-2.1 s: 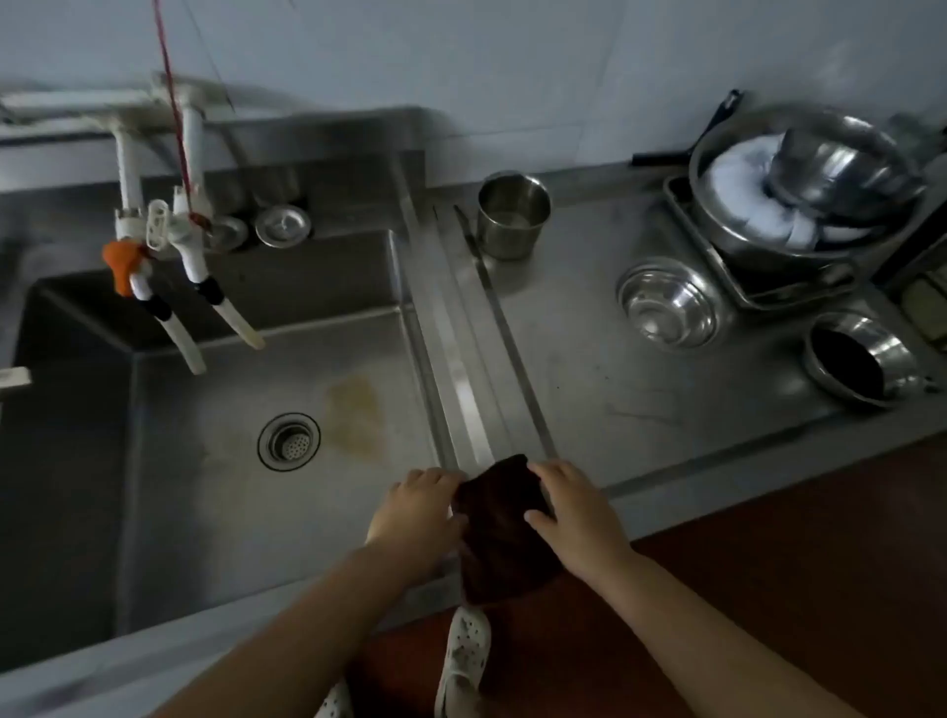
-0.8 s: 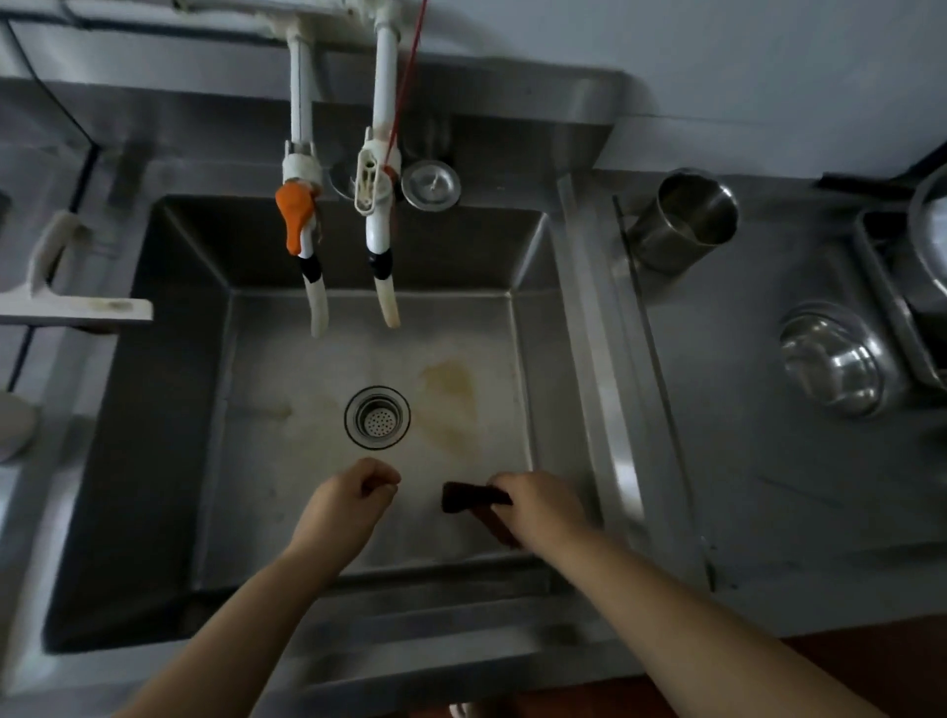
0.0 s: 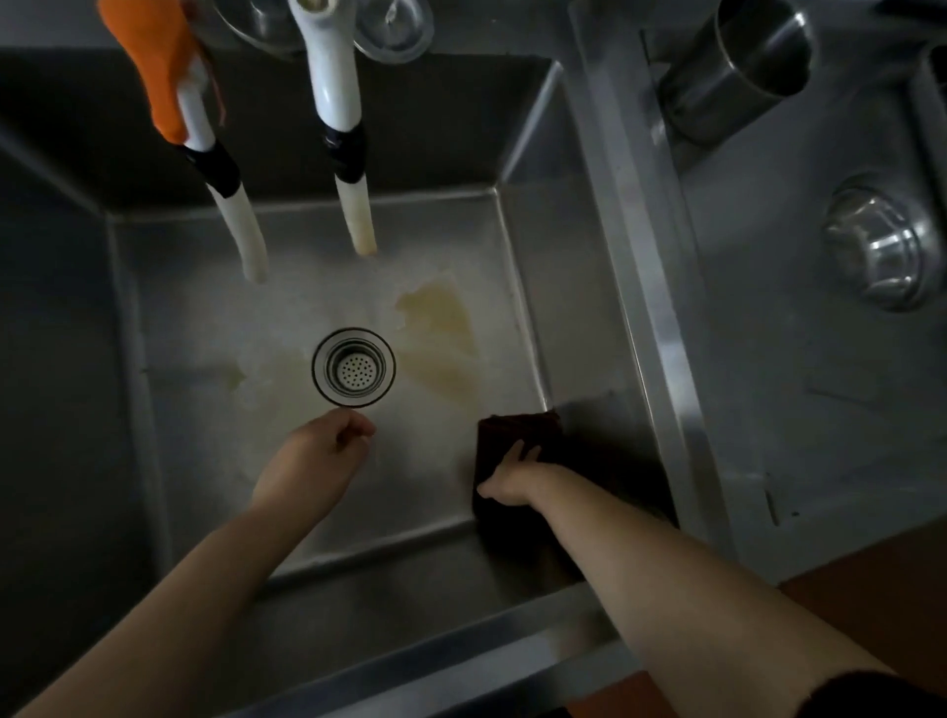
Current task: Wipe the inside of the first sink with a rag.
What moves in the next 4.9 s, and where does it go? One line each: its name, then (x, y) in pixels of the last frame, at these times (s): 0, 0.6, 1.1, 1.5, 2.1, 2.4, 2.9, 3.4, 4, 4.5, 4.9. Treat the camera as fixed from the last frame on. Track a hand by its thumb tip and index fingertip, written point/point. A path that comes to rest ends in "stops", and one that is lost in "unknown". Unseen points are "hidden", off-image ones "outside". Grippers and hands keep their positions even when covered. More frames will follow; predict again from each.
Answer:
dark brown rag: (515, 447) (495, 317) (471, 220) (459, 233) (468, 380) (455, 359) (410, 245) (393, 282) (440, 457) (369, 444) (324, 435)
left hand: (362, 437)/(374, 434) (366, 438)/(380, 386) (374, 485)/(365, 392) (387, 443)/(365, 357) (344, 443)/(312, 377) (304, 477)/(268, 418) (299, 484)/(276, 444) (283, 459)/(264, 428) (184, 563)/(168, 522) (140, 627)/(140, 604) (106, 632)/(128, 625)
right hand: (479, 483)/(521, 441) (460, 347)/(482, 306) (439, 240)/(458, 205) (437, 272)/(429, 236) (453, 436)/(438, 391) (443, 403)/(429, 359) (388, 275)/(389, 233) (387, 328)/(370, 285) (461, 510)/(419, 483) (383, 488)/(340, 470) (337, 482)/(294, 458)

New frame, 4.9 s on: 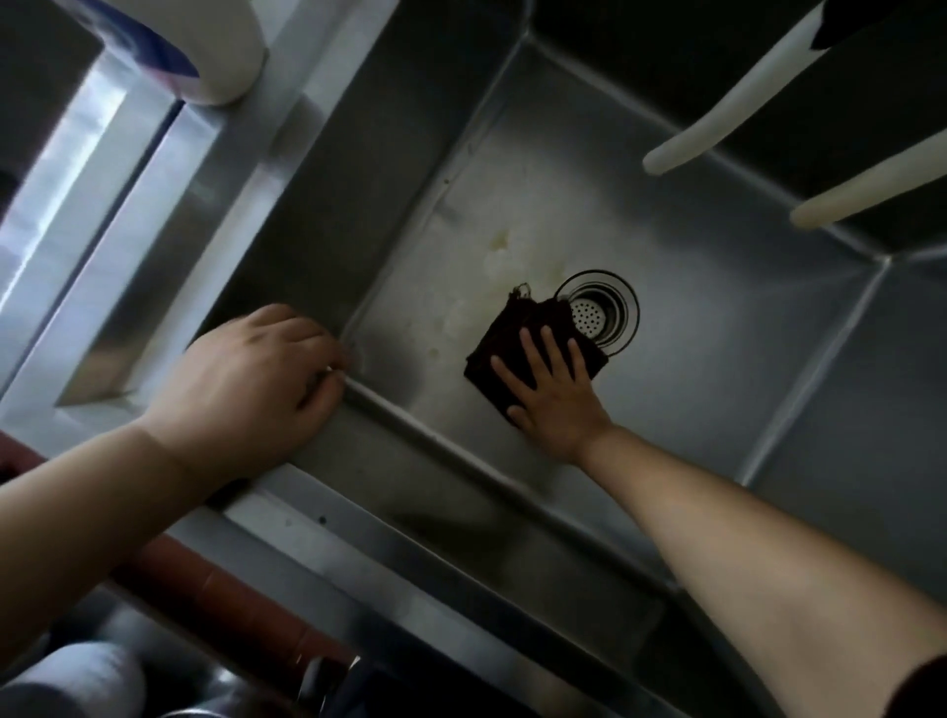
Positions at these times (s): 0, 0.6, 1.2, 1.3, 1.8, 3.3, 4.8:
dark brown rag: (533, 355) (483, 342) (535, 246) (517, 281) (427, 371) (555, 91) (721, 278)
left hand: (342, 371)/(341, 376) (331, 360)/(330, 371) (330, 357)/(326, 377) (329, 358)/(326, 378) (315, 354)/(318, 364) (442, 145)/(431, 155) (469, 282)/(459, 282)
right hand: (507, 401)/(496, 352) (462, 391)/(444, 349) (495, 290)/(505, 236) (480, 327)/(483, 274) (421, 420)/(377, 392) (507, 94)/(525, 48) (669, 278)/(713, 248)

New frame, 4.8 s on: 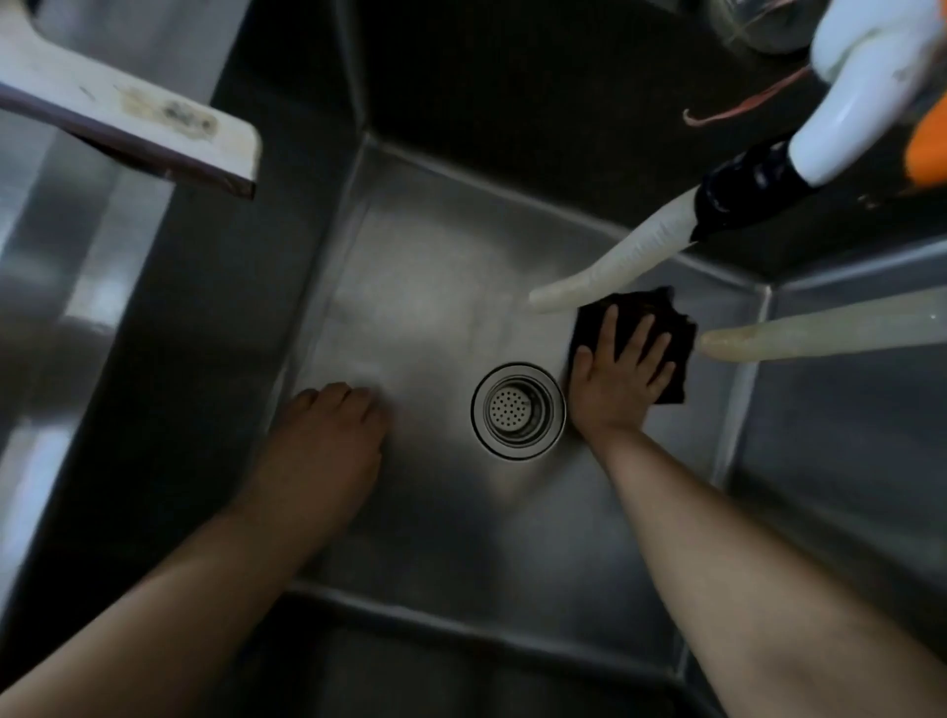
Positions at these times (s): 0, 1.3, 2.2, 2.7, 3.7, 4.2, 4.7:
dark brown rag: (632, 345) (534, 235) (631, 341) (431, 272) (693, 436) (615, 438) (564, 403)
left hand: (367, 459)/(358, 443) (355, 451)/(353, 436) (348, 503)/(336, 490) (306, 513)/(303, 471) (405, 544)/(410, 506) (399, 542)/(392, 521) (417, 549)/(431, 512)
right hand: (582, 353)/(615, 314) (502, 264)/(505, 216) (583, 356)/(609, 308) (390, 320)/(384, 261) (646, 452)/(674, 407) (566, 471)/(577, 417) (507, 451)/(521, 411)

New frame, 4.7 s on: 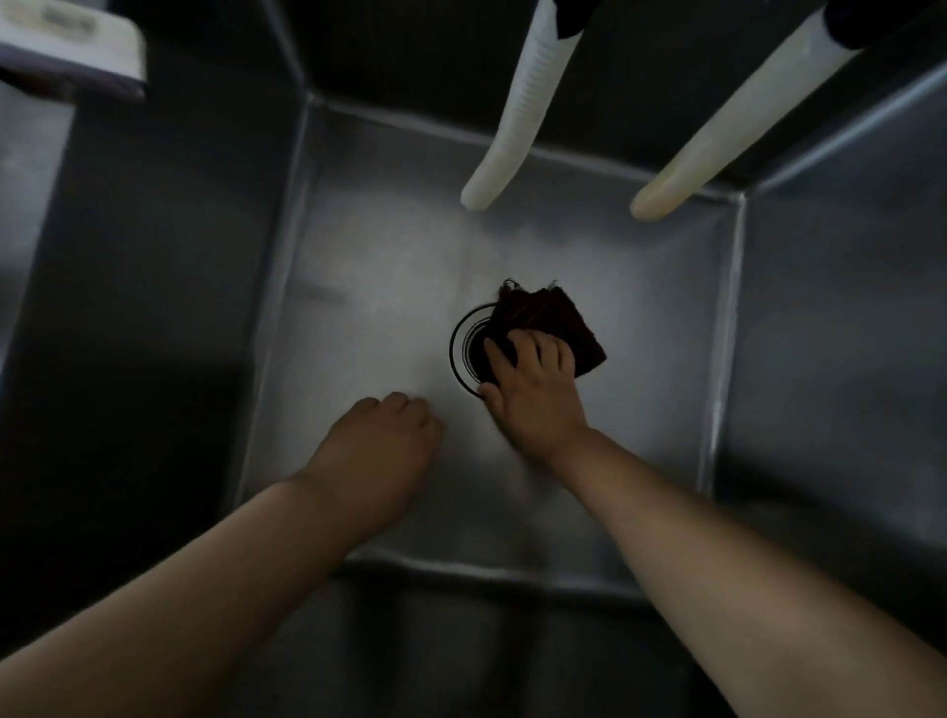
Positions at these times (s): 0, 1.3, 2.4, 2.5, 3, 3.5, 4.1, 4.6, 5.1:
dark brown rag: (542, 335) (520, 332) (526, 339) (527, 342) (551, 389) (601, 323) (646, 449) (487, 433) (374, 284)
left hand: (401, 485)/(412, 448) (452, 395)/(477, 347) (447, 406)/(480, 345) (444, 407)/(479, 346) (438, 404)/(477, 347) (440, 400)/(471, 325) (415, 429)/(444, 350) (197, 504)/(220, 435) (149, 530)/(131, 534)
right hand: (490, 391)/(500, 350) (490, 372)/(489, 350) (488, 371)/(487, 342) (486, 372)/(488, 347) (536, 447)/(528, 405) (550, 359)/(564, 301) (582, 471)/(621, 415) (445, 483)/(446, 411) (324, 329)/(334, 258)

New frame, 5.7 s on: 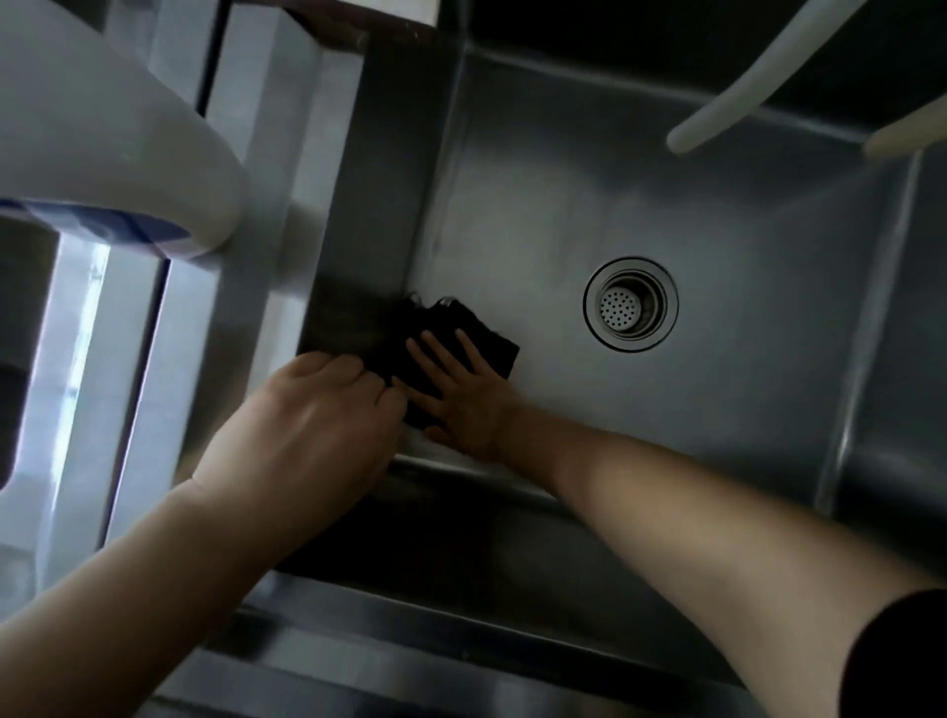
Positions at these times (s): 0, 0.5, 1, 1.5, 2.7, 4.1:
dark brown rag: (451, 352) (575, 441) (603, 389) (463, 332) (758, 447) (792, 502)
left hand: (387, 417)/(370, 428) (404, 418)/(374, 425) (413, 415)/(370, 430) (409, 418)/(366, 423) (405, 420)/(361, 430) (603, 461)/(558, 441)
right hand: (423, 428)/(396, 374) (582, 502)/(541, 464) (595, 460)/(561, 405) (443, 393)/(412, 348) (671, 450)/(744, 420) (730, 522)/(755, 485)

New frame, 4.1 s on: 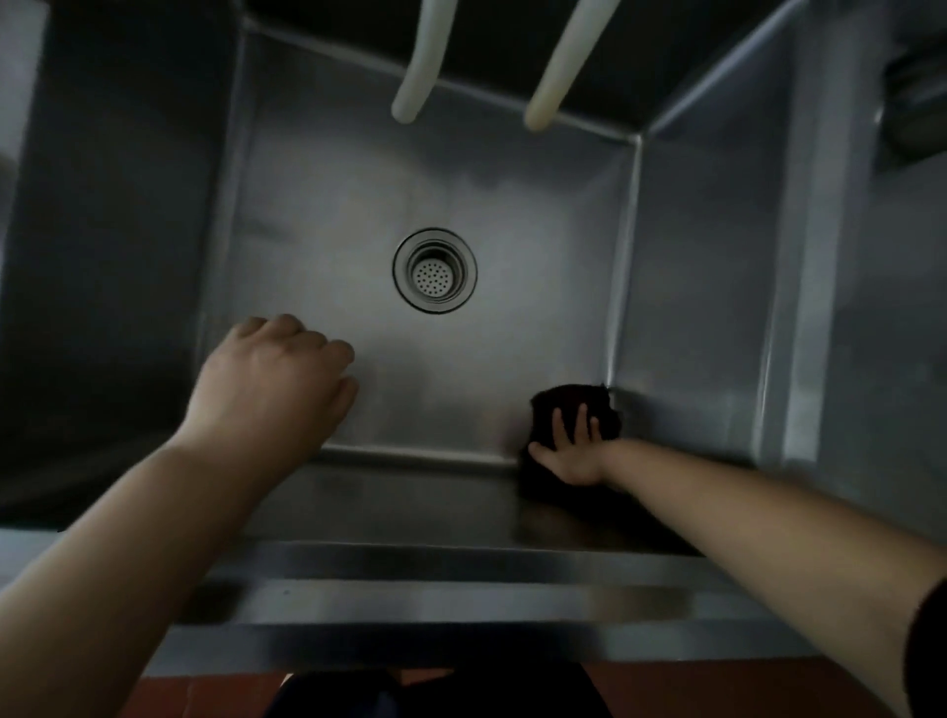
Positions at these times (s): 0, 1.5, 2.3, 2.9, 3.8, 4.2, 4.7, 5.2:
dark brown rag: (573, 422) (493, 386) (529, 220) (375, 261) (405, 313) (286, 328) (488, 360) (378, 405)
left hand: (350, 382)/(324, 375) (379, 332)/(372, 331) (356, 318)/(353, 317) (341, 317)/(341, 311) (279, 324)/(275, 300) (216, 387)/(215, 359) (236, 451)/(234, 414) (51, 633)/(74, 543)
right hand: (527, 446)/(551, 415) (481, 439)/(453, 403) (492, 256)/(497, 201) (377, 309)/(345, 264) (387, 360)/(380, 307) (293, 385)/(259, 346) (492, 377)/(475, 338) (426, 414)/(350, 361)

